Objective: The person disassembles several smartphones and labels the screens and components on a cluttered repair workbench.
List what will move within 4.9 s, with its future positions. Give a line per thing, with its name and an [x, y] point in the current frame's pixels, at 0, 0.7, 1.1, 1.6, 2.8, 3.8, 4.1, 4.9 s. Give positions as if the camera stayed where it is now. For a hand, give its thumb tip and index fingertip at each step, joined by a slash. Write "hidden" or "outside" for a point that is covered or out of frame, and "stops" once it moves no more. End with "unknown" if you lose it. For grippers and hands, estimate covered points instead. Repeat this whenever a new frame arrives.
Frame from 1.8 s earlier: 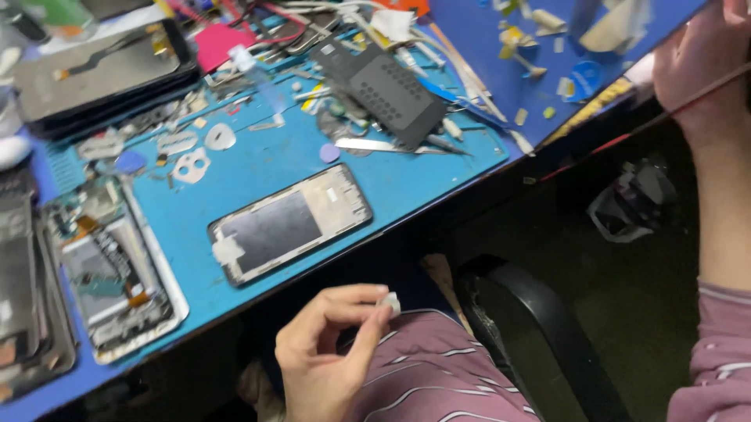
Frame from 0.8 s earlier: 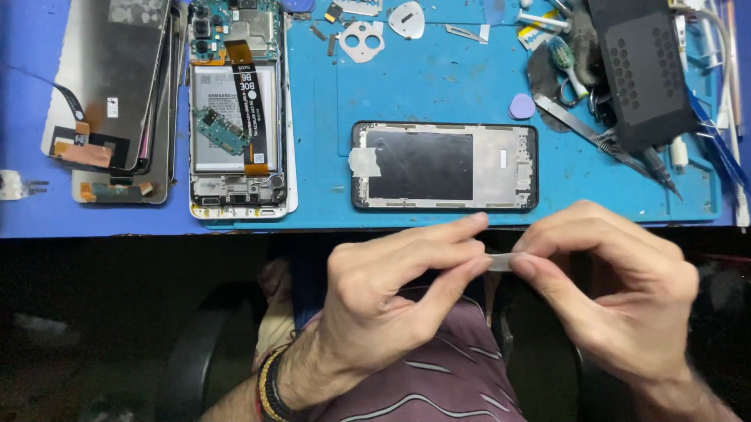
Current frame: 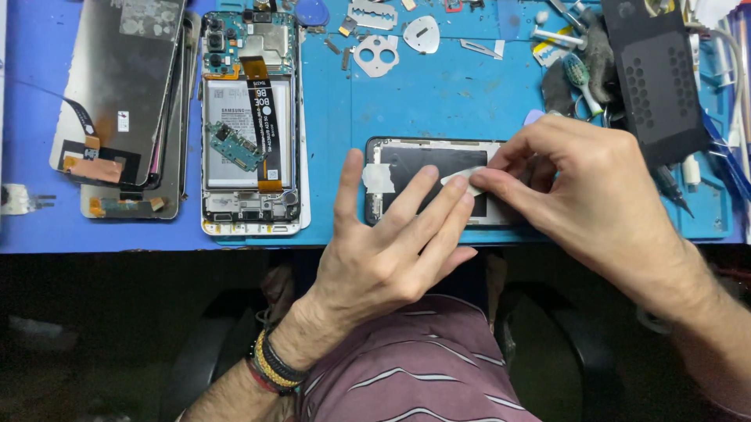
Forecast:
white masking tape label: [462, 181] [476, 180] stops
dark grey phone back cover: [657, 73] [657, 73] [657, 73] [716, 37] [462, 81] stops
dirty grey rag: [601, 64] [601, 64] [601, 64] [601, 64] [601, 64] [601, 64] [601, 64] [727, 39]
thin clear syringe: hidden hidden hidden hidden hidden outside [744, 50] hidden
left hand: [459, 245]/[459, 202] [472, 242]/[455, 208] [486, 257]/[478, 186] [483, 255]/[469, 197] [469, 243]/[462, 210] [465, 242]/[464, 213] stops
right hand: [489, 174]/[507, 160] [561, 208]/[568, 145] [710, 137]/outside [690, 114]/outside [736, 31]/outside outside [696, 99]/outside unknown

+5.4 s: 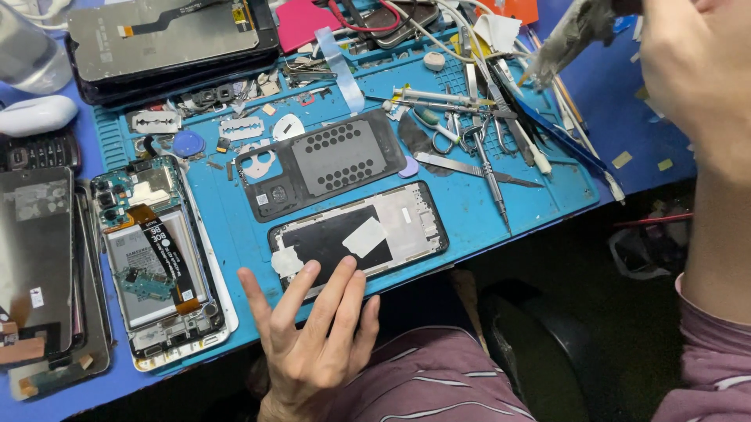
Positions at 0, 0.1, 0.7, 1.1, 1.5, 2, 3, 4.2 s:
dirty grey rag: [575, 35] [569, 33] [488, 60] [485, 64] [485, 64] [485, 64] [485, 64] hidden
orange striped pen: [570, 108] [570, 108] [570, 108] [570, 108] hidden hidden hidden [294, 202]
left hand: [372, 298]/[362, 275] [373, 297]/[363, 275] [372, 299]/[362, 274] [373, 299]/[362, 277] [379, 315]/[371, 292] [369, 309]/[373, 288] [355, 307]/[353, 286] [327, 272]/[331, 255]
right hand: [662, 25]/[644, 34] [650, 11]/[628, 26] [525, 31]/[523, 7] [569, 90]/[569, 83] [570, 103]/[575, 98] [563, 108]/[579, 109] unknown

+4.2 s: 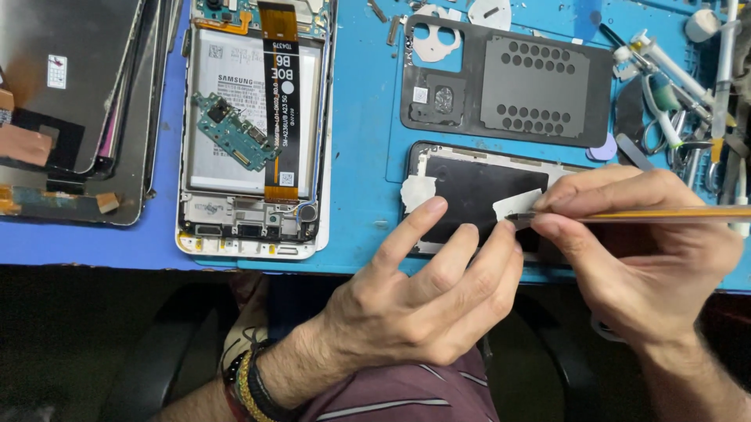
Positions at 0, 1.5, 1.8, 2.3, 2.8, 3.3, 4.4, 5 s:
orange striped pen: [645, 216] [654, 208] [665, 204] [655, 223] [642, 226] [642, 224] [651, 218] [669, 207]
right hand: [547, 210]/[584, 200] [558, 199]/[595, 202] [587, 198]/[625, 195] [568, 208]/[606, 207] [548, 221]/[581, 213] [555, 217]/[593, 210] [562, 212]/[603, 205] [593, 207]/[635, 208]

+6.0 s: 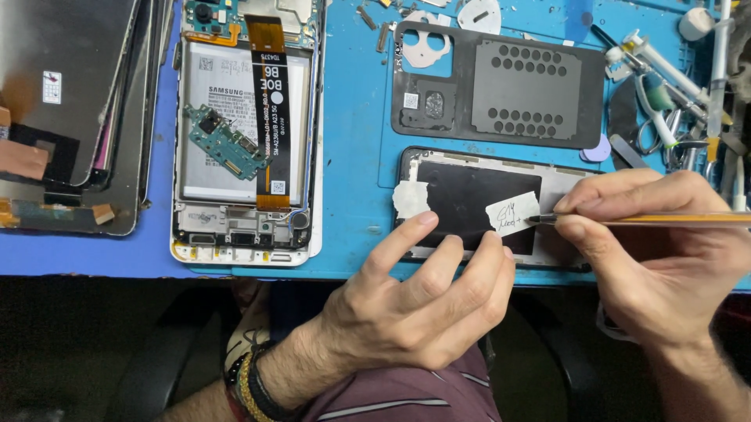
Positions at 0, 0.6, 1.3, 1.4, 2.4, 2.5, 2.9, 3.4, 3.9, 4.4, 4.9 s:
right hand: [567, 215]/[603, 216] [568, 213]/[603, 216] [579, 207]/[612, 213] [576, 206]/[610, 212] [575, 209]/[613, 209] [577, 211]/[615, 210] [586, 206]/[628, 210] [571, 219]/[610, 216] [568, 216]/[606, 215] [570, 215]/[608, 214] [585, 213]/[626, 216]

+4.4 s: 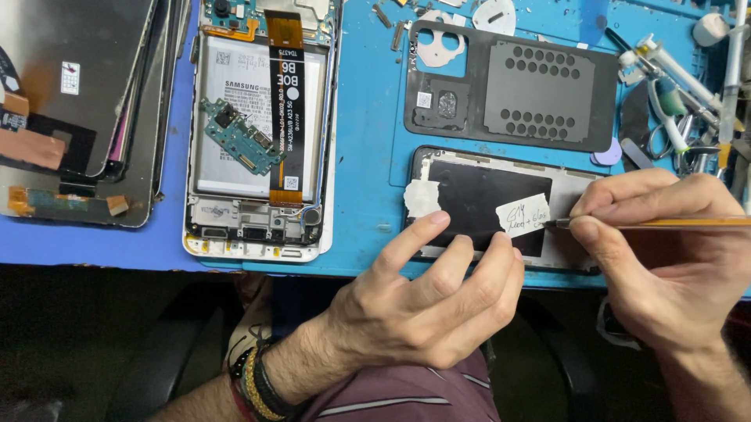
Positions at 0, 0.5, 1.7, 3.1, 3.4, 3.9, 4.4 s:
white masking tape label: [523, 216] [523, 216] [523, 216] [483, 292] [436, 255] [417, 233] [464, 210]
black phone body without screen: [510, 211] [510, 211] [547, 245] [498, 340] [444, 296] [418, 269] [471, 245]
dark grey phone back cover: [512, 86] [512, 86] [512, 86] [512, 86] [526, 76] [546, 80] outside
orange striped pen: [664, 224] [673, 224] outside stops
left hand: [491, 274]/[507, 265] [492, 272]/[508, 264] [487, 381]/[531, 400] outside/[535, 261] outside/[528, 232] [298, 358]/[500, 216] [410, 310]/[551, 213]
right hand: [579, 218]/[617, 218] [594, 216]/[635, 220] [605, 320]/[680, 220] [613, 317]/[670, 177] [607, 192]/[667, 49] [608, 196]/[686, 54] [730, 315]/outside

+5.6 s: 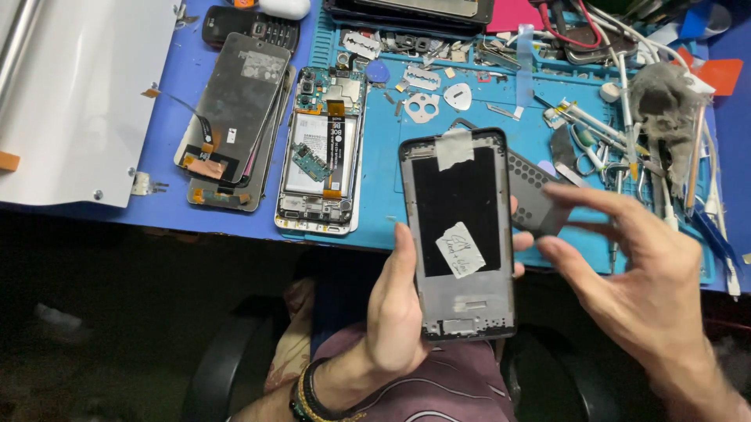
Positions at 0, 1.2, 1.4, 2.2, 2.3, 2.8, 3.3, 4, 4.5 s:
white masking tape label: [460, 250] hidden hidden hidden [508, 283] [429, 279] [436, 278] [429, 258] [433, 272]
black phone body without screen: [459, 236] [625, 219] [604, 227] [558, 275] [491, 274] [420, 260] [423, 257] [417, 251] [417, 257]
dark grey phone back cover: [526, 188] [526, 188] [526, 188] [526, 188] [526, 188] [526, 188] [505, 178] [495, 194] [493, 206]
left hand: [396, 224]/[471, 196] [459, 363]/[458, 365] [463, 290]/[467, 265] [462, 234]/[475, 167] [494, 323]/[499, 204] [379, 235]/[451, 203] [429, 233]/[443, 216] [386, 219]/[413, 182] [425, 234]/[419, 200]
right hand: [537, 245]/[561, 189] [630, 223]/[547, 229] [605, 230]/[526, 237] [551, 259]/[502, 275] [529, 250]/[500, 258] [529, 209]/[552, 160] [510, 224]/[532, 160] [496, 249]/[512, 163] [503, 254]/[528, 169]

